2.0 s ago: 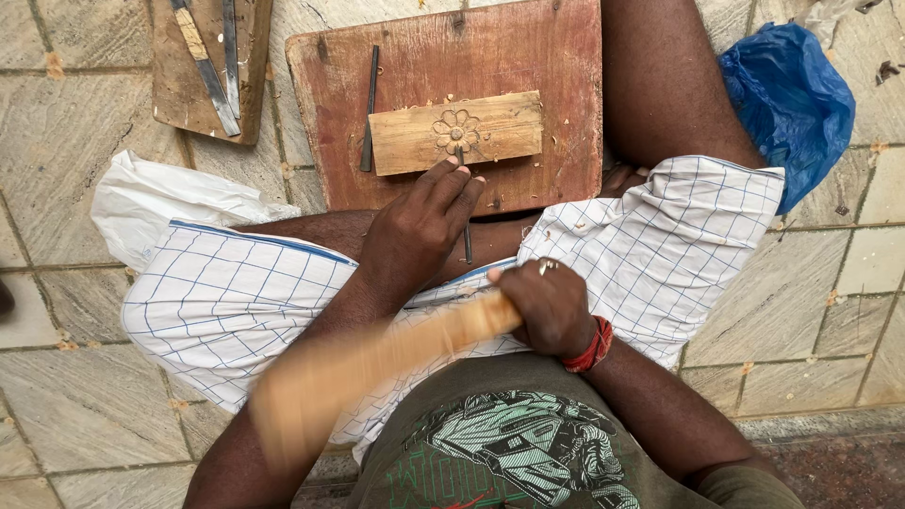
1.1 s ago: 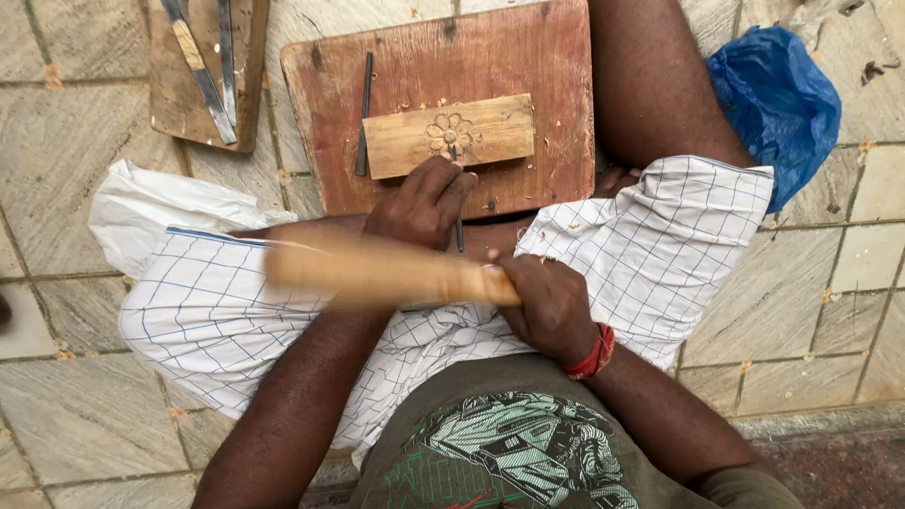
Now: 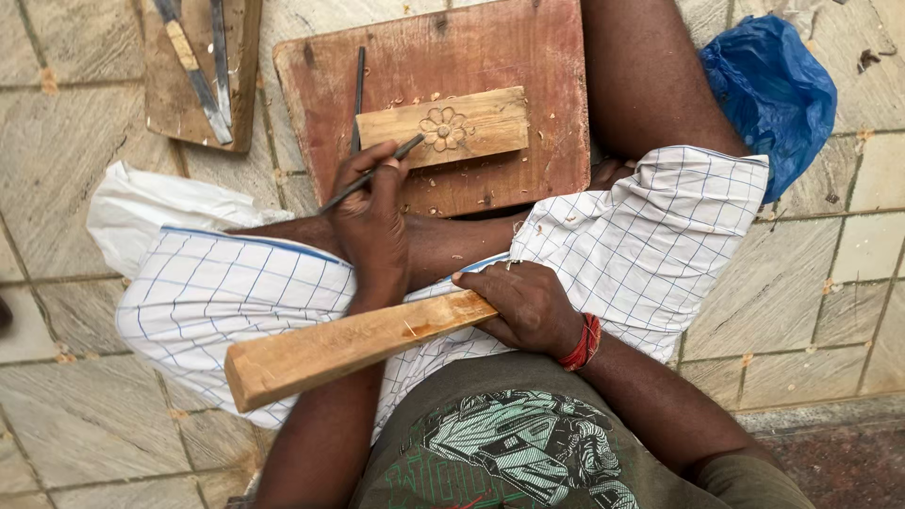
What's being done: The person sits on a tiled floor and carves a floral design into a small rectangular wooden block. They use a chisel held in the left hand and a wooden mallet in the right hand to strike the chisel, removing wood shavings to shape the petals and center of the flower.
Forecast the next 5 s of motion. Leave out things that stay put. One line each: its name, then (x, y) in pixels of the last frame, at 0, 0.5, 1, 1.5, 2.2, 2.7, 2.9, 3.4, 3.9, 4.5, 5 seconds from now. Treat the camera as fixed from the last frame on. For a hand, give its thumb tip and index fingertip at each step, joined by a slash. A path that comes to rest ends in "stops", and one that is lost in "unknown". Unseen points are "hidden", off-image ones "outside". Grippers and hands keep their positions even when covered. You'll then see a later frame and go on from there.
wooden mallet stick: (368, 339) (339, 317) (319, 222) (292, 248) (286, 249) (303, 216) (289, 206) (666, 107) (671, 79) (654, 60) (621, 82)
thin dark metal chisel: (371, 174) (386, 179) (400, 176) (396, 176) (404, 175) (408, 170) (402, 166) (540, 231) (512, 195) (481, 156) (476, 155)
left hand: (391, 164)/(389, 145) (395, 161)/(394, 141) (406, 166)/(416, 146) (405, 161)/(416, 139) (411, 162)/(422, 139) (426, 156)/(431, 137) (408, 141)/(405, 117) (556, 200)/(578, 166) (580, 208)/(562, 217) (536, 156)/(531, 182) (528, 152)/(525, 181)
right hand: (464, 320)/(460, 280) (456, 325)/(449, 282) (421, 303)/(392, 263) (415, 318)/(352, 291) (423, 318)/(367, 294) (442, 285)/(390, 263) (459, 291)/(416, 264) (613, 246)/(662, 189) (614, 225)/(669, 170) (594, 232)/(650, 174) (556, 252)/(604, 211)

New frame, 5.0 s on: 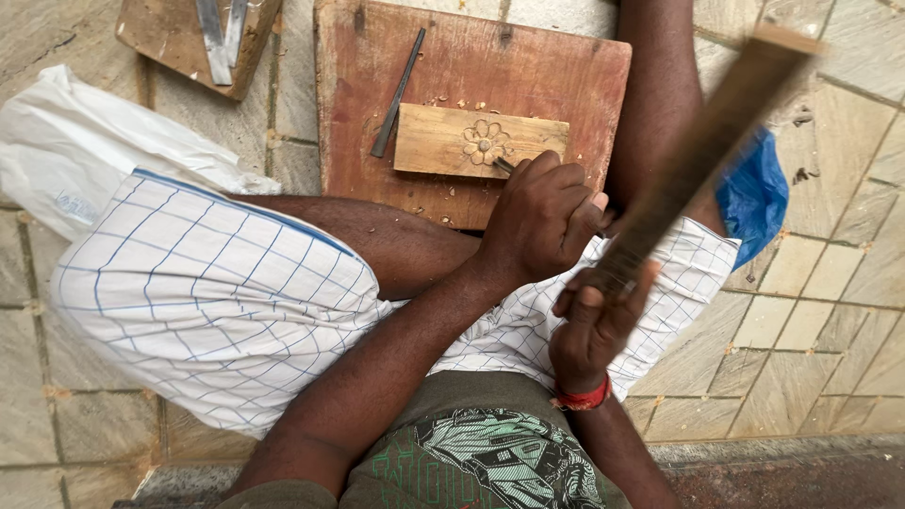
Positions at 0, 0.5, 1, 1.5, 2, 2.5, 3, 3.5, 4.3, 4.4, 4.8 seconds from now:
wooden mallet stick: (693, 163) (767, 293) (652, 208) (729, 266) (637, 189) (735, 270) (717, 239) (742, 228) (753, 185) (771, 183) (724, 162)
thin dark metal chisel: (537, 185) (538, 186) (544, 198) (540, 193) (532, 189) (535, 189) (533, 190) (539, 183) (576, 158) (578, 159) (579, 166)
left hand: (598, 199)/(576, 222) (590, 205)/(569, 221) (592, 217)/(567, 229) (590, 212)/(564, 224) (589, 202)/(560, 223) (584, 198)/(554, 219) (585, 189)/(554, 210) (618, 222)/(588, 234) (641, 151)/(614, 162) (640, 152)/(615, 164) (634, 168)/(613, 174)
right hand: (586, 292)/(650, 268) (610, 319)/(638, 298) (549, 287)/(556, 269) (590, 306)/(601, 283) (552, 282)/(555, 261) (578, 306)/(564, 298) (582, 303)/(567, 293) (627, 294)/(634, 262) (646, 288)/(642, 258) (654, 288)/(654, 257) (633, 276)/(696, 238)

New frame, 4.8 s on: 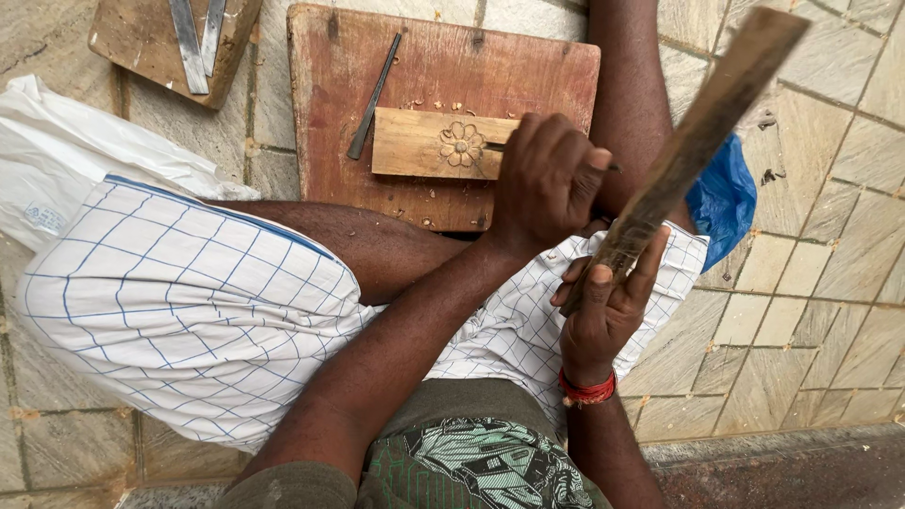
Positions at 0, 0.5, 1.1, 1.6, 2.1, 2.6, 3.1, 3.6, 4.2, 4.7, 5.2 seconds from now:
wooden mallet stick: (689, 153) (706, 158) (753, 168) (648, 139) (753, 172) (640, 132) (684, 179) (727, 175) (662, 174) (655, 173) (648, 166)
thin dark metal chisel: (553, 157) (553, 151) (552, 152) (549, 155) (547, 149) (544, 150) (547, 148) (511, 130) (470, 110) (434, 91) (467, 107)
left hand: (606, 156)/(586, 165) (605, 143)/(584, 158) (603, 147)/(578, 162) (606, 142)/(580, 158) (605, 140)/(577, 158) (601, 134)/(574, 155) (604, 137)/(572, 157) (543, 126)/(541, 122) (473, 121)/(465, 97) (454, 97)/(437, 81) (475, 106)/(462, 87)
right hand: (607, 264)/(665, 227) (612, 269)/(672, 231) (640, 271)/(706, 241) (588, 252)/(647, 208) (650, 259)/(718, 229) (590, 245)/(609, 207) (616, 257)/(629, 232) (644, 261)/(636, 248) (617, 248)/(605, 232) (614, 247)/(605, 227) (609, 242)/(597, 223)

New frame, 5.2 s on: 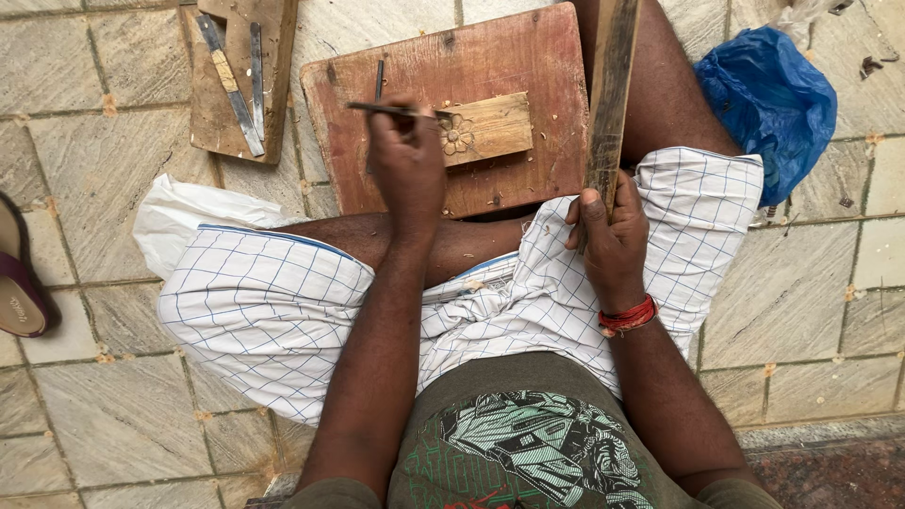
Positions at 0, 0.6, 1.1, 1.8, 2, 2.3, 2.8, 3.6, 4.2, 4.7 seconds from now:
wooden mallet stick: (608, 102) (561, 122) (556, 121) stops
thin dark metal chisel: (400, 112) (333, 102) (343, 121) (334, 75) (334, 75) (334, 75) (331, 92) (325, 135) (315, 130) (315, 130)
flat wide-tipped dark chisel: (379, 85) (379, 85) (379, 85) (379, 85) (382, 105) (378, 102) (379, 97) (378, 108) stops
left hand: (418, 108)/(403, 97) (339, 132)/(333, 126) (346, 135)/(326, 133) (371, 119)/(354, 128) (384, 113)/(354, 132) (381, 105)/(359, 115) (409, 92)/(397, 97) (347, 97)/(344, 93) (350, 140)/(322, 144) (360, 113)/(342, 116)
right hand: (588, 191)/(581, 176) (552, 204)/(583, 146) (540, 205)/(579, 150) (535, 201)/(575, 146) (537, 202)/(576, 150) (534, 200)/(573, 148) (534, 201)/(574, 147) (536, 202)/(576, 148) (530, 198)/(569, 147) (536, 203)/(572, 149)

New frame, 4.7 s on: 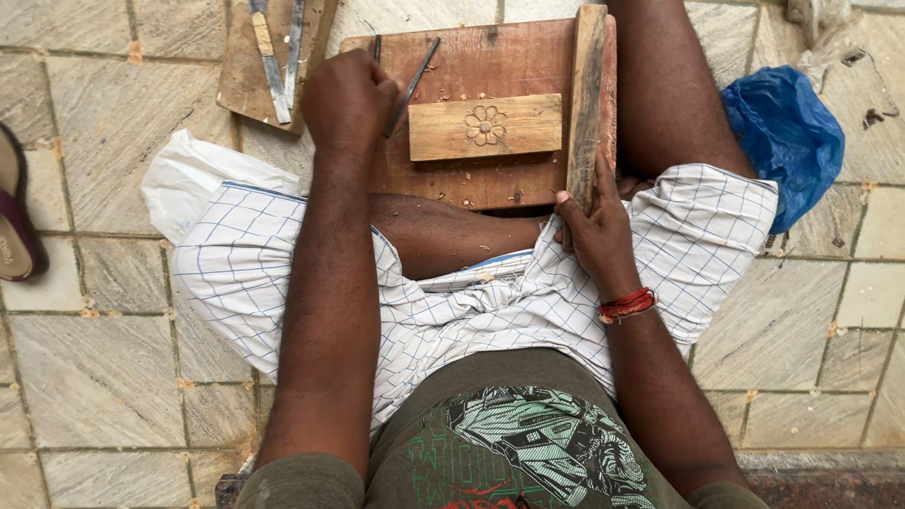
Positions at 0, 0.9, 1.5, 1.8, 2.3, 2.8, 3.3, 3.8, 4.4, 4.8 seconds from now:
flat wide-tipped dark chisel: (412, 88) (420, 94) (413, 108) (423, 107) (421, 103) (434, 103) (436, 103) (417, 88) (353, 96) (376, 102)
left hand: (394, 92)/(376, 93) (446, 110)/(428, 92) (435, 104)/(425, 98) (442, 107)/(433, 97) (440, 100)/(431, 86) (457, 106)/(449, 94) (459, 108)/(451, 94) (444, 99)/(428, 74) (355, 109)/(346, 108) (377, 113)/(355, 114)

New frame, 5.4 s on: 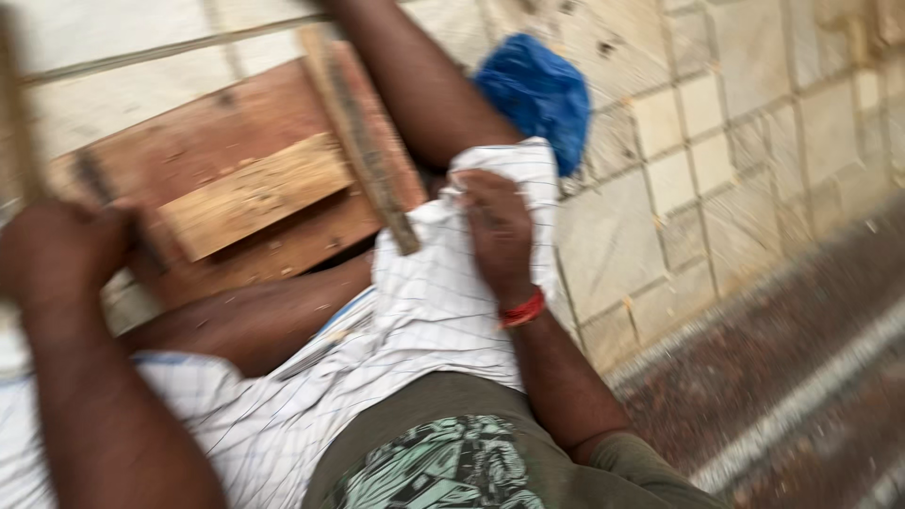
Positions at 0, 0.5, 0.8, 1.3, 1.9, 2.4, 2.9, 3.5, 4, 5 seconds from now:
pencil: hidden hidden hidden hidden hidden (363, 254) (363, 254) hidden hidden (424, 195)
left hand: (134, 224)/(107, 245) (54, 202)/(39, 211) (1, 221)/outside (78, 183)/(59, 168) (358, 335)/(338, 294) (348, 355)/(351, 345) (362, 345)/(362, 328) (382, 265)/(368, 275) (388, 264)/(372, 274) (269, 282)/(273, 262)
right hand: (470, 208)/(465, 193) (502, 254)/(519, 223) (448, 258)/(455, 216) (537, 201)/(531, 184) (444, 200)/(437, 186) (397, 228)/(392, 227) (391, 234)/(411, 224) (394, 234)/(405, 228) (407, 224)/(411, 219) (455, 202)/(448, 232)

